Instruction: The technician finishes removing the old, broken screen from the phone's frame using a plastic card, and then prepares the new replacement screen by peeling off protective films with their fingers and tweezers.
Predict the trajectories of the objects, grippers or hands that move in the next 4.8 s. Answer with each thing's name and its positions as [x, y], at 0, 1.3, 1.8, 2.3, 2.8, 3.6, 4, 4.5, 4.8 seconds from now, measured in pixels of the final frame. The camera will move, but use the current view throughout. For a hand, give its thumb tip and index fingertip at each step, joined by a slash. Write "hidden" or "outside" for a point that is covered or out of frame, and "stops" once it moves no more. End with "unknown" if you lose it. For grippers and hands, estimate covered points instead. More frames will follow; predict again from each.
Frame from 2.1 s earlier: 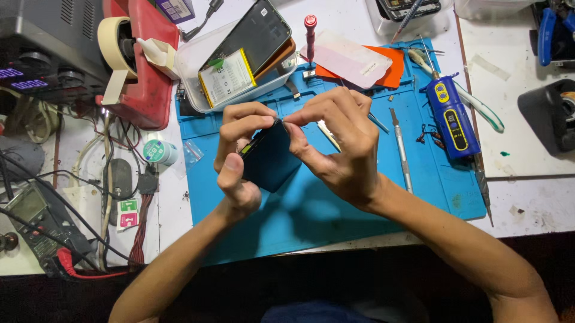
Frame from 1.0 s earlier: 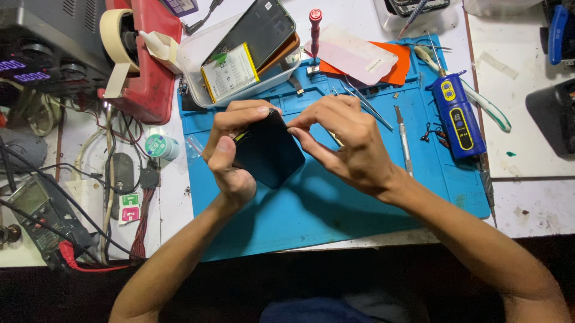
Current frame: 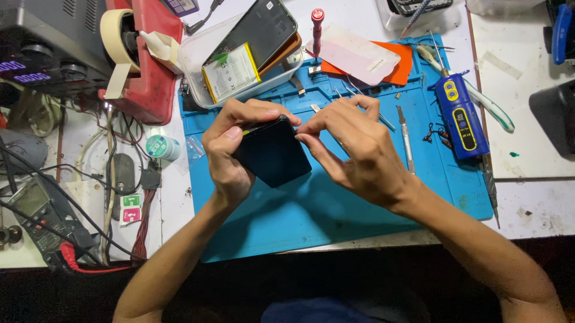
black smartphone: [272, 152] [258, 155] [267, 153] [267, 157] [269, 160] [276, 158] [272, 155] [290, 160] [284, 165]
small thin metal blade: [296, 134] hidden hidden hidden hidden hidden hidden hidden [288, 157]
left hand: [242, 133]/[274, 122] [229, 133]/[251, 129] [239, 133]/[262, 123] [235, 139]/[257, 129] [238, 141]/[261, 134] [245, 135]/[277, 130] [239, 133]/[264, 124] [285, 158]/[290, 137] [263, 164]/[266, 152]
right hand: [299, 137]/[306, 139] [290, 149]/[298, 153] [303, 155]/[309, 154] [310, 172]/[313, 171] [314, 183]/[317, 178] [318, 170]/[320, 169] [310, 160]/[311, 156] [315, 153]/[321, 155] [306, 169]/[302, 154]

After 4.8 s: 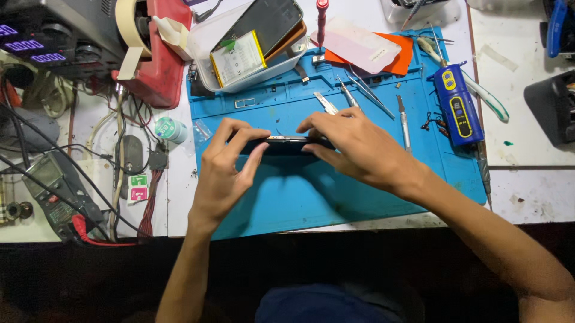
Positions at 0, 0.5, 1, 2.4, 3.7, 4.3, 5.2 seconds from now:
black smartphone: [286, 145] [303, 141] [304, 143] [301, 145] [304, 147] [300, 147] [294, 149]
red and white plastic card: [357, 45] [357, 45] [357, 45] [357, 45] [368, 32] [344, 98] [311, 213]
small thin metal blade: [289, 138] [308, 133] [307, 137] [297, 139] [295, 144] stops
left hand: [266, 144]/[268, 133] [300, 138]/[300, 132] [296, 141]/[294, 138] [284, 150]/[286, 146] [288, 153]/[291, 151] [283, 153]/[290, 151] [279, 148]/[292, 156]
right hand: [306, 151]/[303, 136] [320, 144]/[313, 131] [321, 144]/[316, 137] [322, 148]/[317, 142] [376, 57]/[390, 29] [329, 146]/[325, 122] [316, 174]/[308, 173]

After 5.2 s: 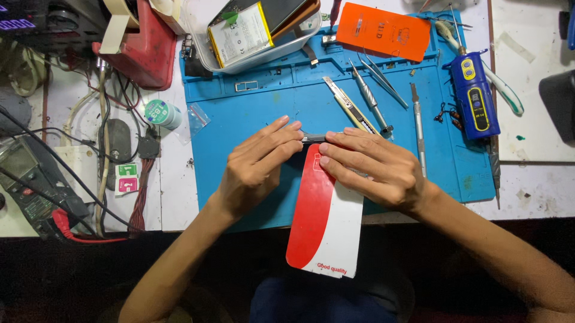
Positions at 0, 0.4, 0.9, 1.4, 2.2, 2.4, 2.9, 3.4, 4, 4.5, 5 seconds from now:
black smartphone: [307, 142] [308, 143] [308, 139] [307, 139] [293, 129] [297, 137] [326, 108] [321, 85] [301, 93] [302, 98] [296, 123]
red and white plastic card: [326, 212] [323, 212] [315, 209] [314, 210] [290, 146] [288, 115] [379, 19] [420, 23] [394, 43] [389, 39] [370, 64]
left hand: [291, 140]/[305, 149] [290, 140]/[305, 149] [288, 138]/[306, 146] [290, 140]/[307, 146] [261, 122]/[267, 124] [227, 125]/[226, 127] [263, 125]/[257, 123] outside [275, 34]/[297, 32] [278, 45]/[303, 45] [276, 54]/[293, 64]
right hand: [330, 169]/[322, 168] [328, 168]/[320, 167] [325, 164]/[313, 160] [319, 162]/[308, 155] [327, 128]/[316, 130] [324, 128]/[311, 127] [346, 99]/[343, 69] [346, 93]/[352, 85] [333, 92]/[338, 79] [329, 97]/[334, 95] [330, 132]/[332, 130]

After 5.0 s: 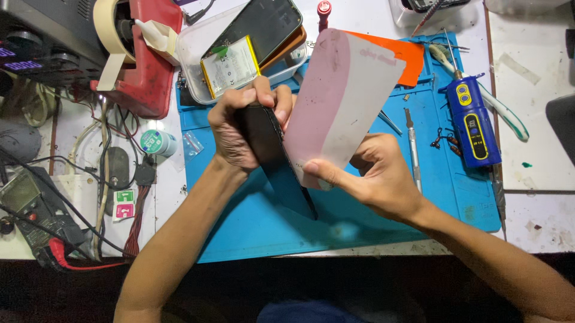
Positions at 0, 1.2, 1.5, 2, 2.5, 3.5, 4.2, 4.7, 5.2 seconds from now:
black smartphone: [276, 160] [297, 153] [299, 158] [296, 161] [303, 167] [308, 175] [302, 152] [305, 150] [300, 157]
red and white plastic card: [341, 106] [362, 85] [353, 84] [356, 85] [392, 162] [395, 140] [373, 159] [379, 169] [375, 177]
left hand: [253, 94]/[271, 103] [280, 98]/[306, 107] [289, 105]/[301, 118] [286, 113]/[307, 119] [301, 136]/[336, 137] [314, 148]/[339, 148] [297, 142]/[290, 134] [319, 146]/[303, 148] [317, 160]/[296, 154]
right hand: [308, 169]/[312, 167] [317, 142]/[324, 147] [324, 146]/[325, 134] [332, 149]/[326, 131] [363, 174]/[348, 138] [355, 161]/[347, 144] [363, 170]/[336, 132] [350, 179]/[339, 134] [355, 182]/[336, 141]

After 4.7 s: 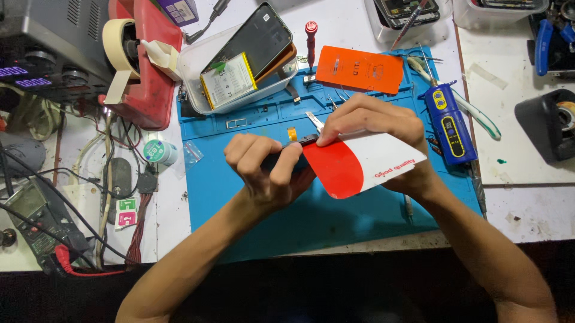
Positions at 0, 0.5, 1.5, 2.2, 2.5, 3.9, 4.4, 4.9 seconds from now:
black smartphone: [297, 151] [293, 157] [300, 154] [300, 153] [296, 150] [299, 148] [295, 145] [313, 182]
red and white plastic card: [362, 163] [359, 170] [456, 194] [378, 238] [339, 233] [356, 228] [366, 233] [367, 108]
left hand: [309, 147]/[295, 149] [308, 160]/[289, 155] [292, 166]/[287, 149] [291, 171]/[291, 153] [288, 170]/[290, 151] [298, 173]/[295, 157] [291, 157]/[290, 155] [346, 204]/[328, 203]
right hand: [337, 173]/[326, 134] [341, 174]/[323, 140] [354, 153]/[374, 150] [320, 154]/[330, 164] [309, 160]/[325, 164] [310, 189]/[325, 153] [315, 152]/[321, 151] [398, 134]/[436, 98]

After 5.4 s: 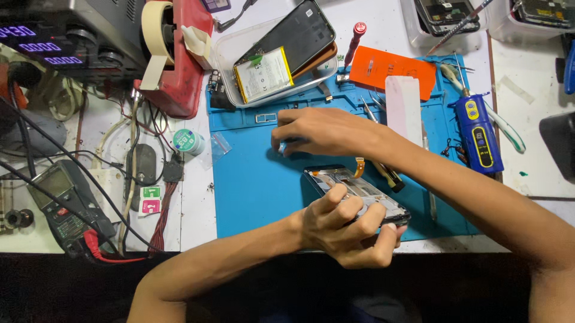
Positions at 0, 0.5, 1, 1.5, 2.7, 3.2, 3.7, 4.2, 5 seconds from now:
black smartphone: [358, 195] [348, 170] [348, 153] [348, 157] [346, 157] [348, 157] [347, 161] [348, 162] [348, 166]
small thin metal blade: hidden hidden hidden [414, 159] [399, 155] [406, 155] [406, 154] [414, 155] [413, 158]
left hand: [402, 233]/[385, 230] [362, 182]/[348, 177] [358, 160]/[344, 158] [351, 168]/[344, 163] [346, 180]/[348, 163] [343, 179]/[348, 163] [342, 183]/[349, 169] [338, 180]/[345, 173] [340, 177]/[343, 175]
right hand: [283, 154]/[282, 150] [305, 131]/[299, 125] [409, 158]/[442, 132] [376, 169]/[386, 170] [372, 159]/[376, 165] [375, 158]/[377, 160] [375, 160]/[381, 160] [380, 163]/[387, 161] [383, 157]/[384, 159]

